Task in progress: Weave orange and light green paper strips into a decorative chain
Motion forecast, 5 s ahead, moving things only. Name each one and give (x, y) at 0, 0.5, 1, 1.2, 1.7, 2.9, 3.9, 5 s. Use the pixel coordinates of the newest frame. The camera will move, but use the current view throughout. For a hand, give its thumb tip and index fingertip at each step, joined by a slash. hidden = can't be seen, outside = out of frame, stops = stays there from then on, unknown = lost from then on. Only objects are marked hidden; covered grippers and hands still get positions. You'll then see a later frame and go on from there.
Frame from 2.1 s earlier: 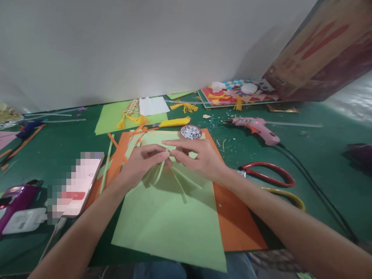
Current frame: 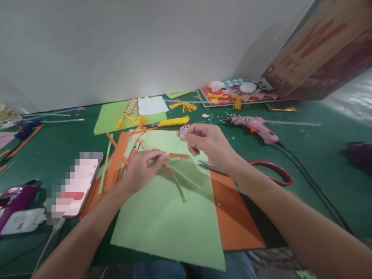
long orange paper strip: (158, 160) (160, 161) (161, 163) (160, 163) (160, 161) (148, 148) (126, 149) (146, 153)
light green paper strip: (179, 140) (183, 135) (184, 134) (184, 134) (184, 134) (174, 149) (168, 155) (176, 143)
left hand: (167, 155)/(167, 166) (162, 150)/(164, 164) (161, 149)/(163, 162) (162, 150)/(161, 166) (163, 154)/(162, 169) (147, 148)/(150, 145) (122, 131)/(124, 126) (150, 140)/(152, 143)
right hand: (181, 135)/(185, 141) (189, 130)/(192, 135) (190, 128)/(192, 133) (190, 127)/(192, 133) (191, 127)/(194, 132) (181, 139)/(182, 141) (173, 156)/(168, 156) (179, 144)/(178, 146)

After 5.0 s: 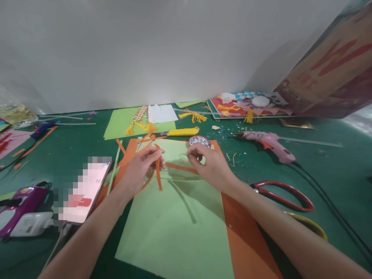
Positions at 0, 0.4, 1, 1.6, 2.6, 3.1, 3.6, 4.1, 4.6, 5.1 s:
long orange paper strip: (158, 164) (163, 158) (173, 166) (176, 171) (170, 165) (169, 166) (172, 164) (172, 161) (168, 163) (174, 169)
light green paper strip: (188, 156) (189, 160) (205, 157) (217, 154) (217, 155) (195, 168) (171, 168) (165, 165) (164, 163) (171, 170)
left hand: (163, 151)/(164, 154) (167, 155)/(169, 157) (175, 160)/(173, 166) (180, 166)/(177, 172) (175, 164)/(175, 165) (170, 161)/(170, 164) (168, 164)/(169, 162) (164, 161)/(167, 159) (164, 162)/(166, 157) unknown
right hand: (191, 157)/(190, 159) (188, 156)/(191, 158) (196, 148)/(200, 150) (201, 151)/(203, 154) (200, 147)/(207, 152) (186, 159)/(188, 162) (177, 182)/(173, 160) (179, 171)/(170, 161) (187, 158)/(182, 164) (173, 193)/(168, 149)

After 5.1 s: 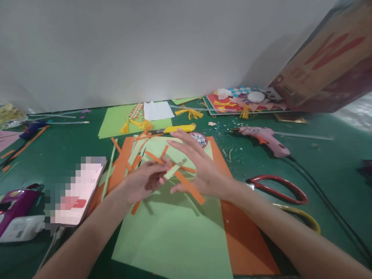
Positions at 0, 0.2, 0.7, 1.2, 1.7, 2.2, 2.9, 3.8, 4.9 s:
long orange paper strip: (170, 166) (173, 169) (173, 160) (172, 159) (168, 158) (168, 155) (173, 154) (180, 157) (185, 156)
light green paper strip: (168, 168) (171, 171) (171, 164) (172, 161) (183, 170) (177, 160) (178, 160) (179, 171) (175, 172)
right hand: (170, 192)/(163, 146) (177, 175)/(163, 155) (172, 171)/(163, 159) (179, 163)/(163, 156) (181, 162)/(168, 162) (179, 162)/(177, 171) (179, 163)/(194, 173) (179, 156)/(181, 168) (175, 161)/(180, 168)

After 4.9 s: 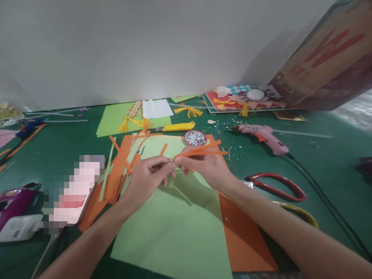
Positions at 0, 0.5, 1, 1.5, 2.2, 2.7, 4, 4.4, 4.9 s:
long orange paper strip: (184, 154) (185, 154) (182, 153) (183, 157) (178, 170) (174, 167) (134, 135) (132, 130) (142, 131)
light green paper strip: (173, 170) (177, 174) (177, 177) (178, 181) (178, 197) (177, 187) (142, 158) (141, 156) (140, 155)
light green paper strip: hidden hidden hidden hidden hidden hidden hidden (157, 161) (182, 146)
left hand: (177, 163)/(175, 175) (176, 164)/(172, 172) (170, 159)/(169, 171) (172, 161)/(169, 174) (174, 164)/(170, 175) (173, 163)/(171, 173) (133, 142)/(130, 151) (127, 139)/(126, 149) (135, 138)/(135, 147)
right hand: (174, 159)/(179, 167) (174, 157)/(185, 169) (174, 162)/(171, 155) (175, 164)/(174, 158) (175, 166)/(172, 163) (176, 165)/(174, 161) (158, 173)/(159, 173) (157, 162)/(158, 167) (177, 141)/(183, 138)

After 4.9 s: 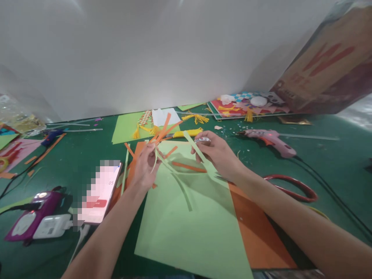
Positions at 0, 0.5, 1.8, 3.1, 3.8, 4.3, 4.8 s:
long orange paper strip: (161, 136) (171, 140) (177, 152) (179, 151) (190, 156) (193, 154) (193, 152)
light green paper strip: (160, 157) (163, 164) (172, 176) (158, 176) (178, 181) (182, 179) (183, 178)
light green paper strip: (196, 149) (198, 146) (193, 146) (193, 151) (189, 166) (187, 170) (188, 170)
left hand: (155, 143)/(155, 151) (162, 144)/(160, 155) (169, 151)/(165, 161) (163, 152)/(157, 160) (175, 157)/(176, 165) (177, 156)/(177, 165) (179, 157)/(181, 164)
right hand: (193, 144)/(197, 142) (194, 144)/(193, 149) (193, 152)/(192, 160) (193, 153)/(197, 159) (185, 163)/(183, 172) (180, 171)/(196, 176) (181, 167)/(197, 178)

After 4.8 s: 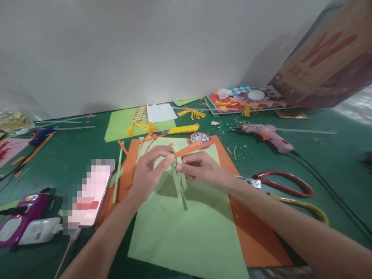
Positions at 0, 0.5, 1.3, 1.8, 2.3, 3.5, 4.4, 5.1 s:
long orange paper strip: (187, 150) (188, 149) (189, 156) (189, 152) (187, 149) (189, 150) (188, 151) (177, 139)
light green paper strip: (176, 178) (174, 177) (177, 177) (178, 178) (175, 181) (178, 176) (174, 172) (168, 172)
light green paper strip: (181, 170) (179, 171) (182, 174) (182, 171) (184, 176) (180, 172) (178, 169) (172, 164)
left hand: (172, 155)/(174, 163) (171, 154)/(173, 159) (174, 156)/(176, 163) (174, 157)/(177, 162) (174, 155)/(177, 165) (174, 155)/(175, 162) (172, 154)/(174, 160) (161, 147)/(164, 152)
right hand: (174, 167)/(191, 177) (173, 166)/(194, 173) (173, 164)/(178, 173) (176, 159)/(194, 173) (181, 156)/(183, 170) (177, 158)/(193, 169) (175, 162)/(186, 173) (172, 170)/(179, 175)

